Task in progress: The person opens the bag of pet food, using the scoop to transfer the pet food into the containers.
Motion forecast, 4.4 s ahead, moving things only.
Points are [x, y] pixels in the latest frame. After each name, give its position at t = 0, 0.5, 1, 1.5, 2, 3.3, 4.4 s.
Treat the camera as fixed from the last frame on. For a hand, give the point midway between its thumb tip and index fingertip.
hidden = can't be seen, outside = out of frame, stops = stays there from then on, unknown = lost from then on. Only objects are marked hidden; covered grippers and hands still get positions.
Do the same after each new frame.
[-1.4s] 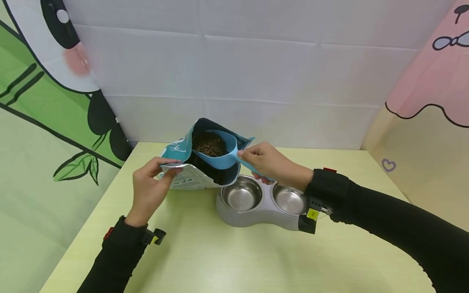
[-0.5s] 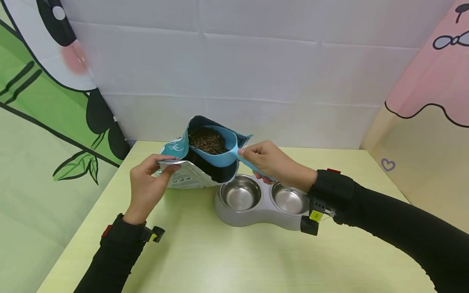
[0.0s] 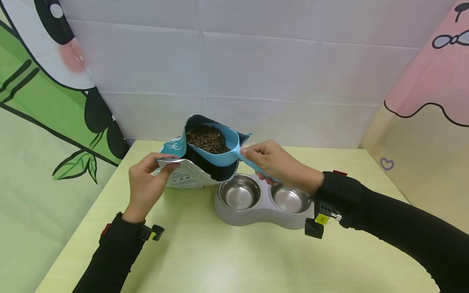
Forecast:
blue plastic scoop: [219, 148] [220, 149] [220, 149] [219, 148] [219, 148] [237, 148] [264, 147]
right hand: [237, 160] [238, 161] [238, 161] [239, 160] [240, 161] [258, 162] [282, 161]

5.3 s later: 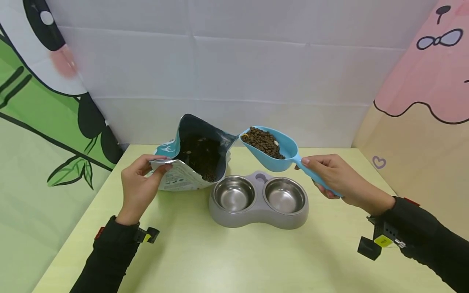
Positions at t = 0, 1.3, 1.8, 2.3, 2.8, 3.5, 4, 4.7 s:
blue plastic scoop: [276, 151] [307, 161] [312, 172] [316, 181] [321, 191] [319, 198] [321, 200] [323, 201]
right hand: [293, 166] [320, 177] [326, 187] [331, 195] [337, 202] stops

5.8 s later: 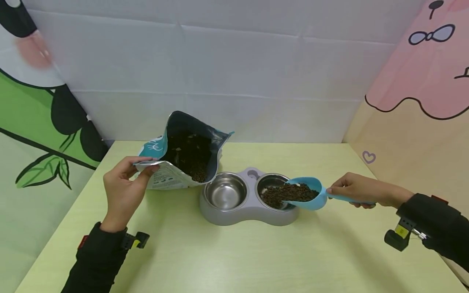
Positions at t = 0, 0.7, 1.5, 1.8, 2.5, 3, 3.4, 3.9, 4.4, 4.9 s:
blue plastic scoop: [309, 194] [310, 191] [310, 187] [310, 186] [306, 183] [307, 183] [312, 180] [309, 178] [306, 176] [297, 171]
right hand: [321, 195] [321, 192] [321, 188] [321, 187] [315, 184] [316, 183] [319, 183] [316, 183] [314, 181] [308, 175]

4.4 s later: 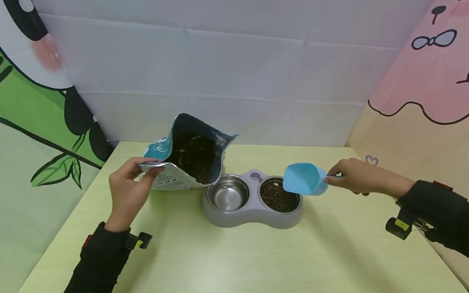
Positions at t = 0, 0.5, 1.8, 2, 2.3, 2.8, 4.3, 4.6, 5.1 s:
blue plastic scoop: [309, 179] [300, 173] [279, 166] [277, 162] [273, 157] [266, 155] [244, 156] [240, 156] [231, 152]
right hand: [317, 183] [311, 178] [300, 170] [300, 167] [299, 162] [292, 160] [265, 161] [260, 161] [250, 156]

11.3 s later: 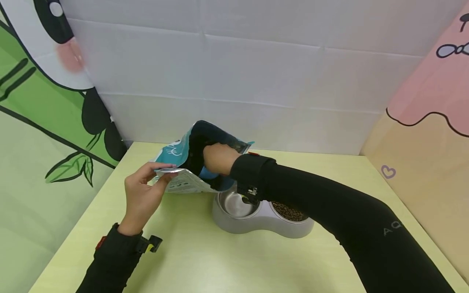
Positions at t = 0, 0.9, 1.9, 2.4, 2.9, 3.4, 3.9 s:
blue plastic scoop: [209, 172] [206, 171] [204, 168] [202, 166] [200, 164] [198, 161] [198, 159]

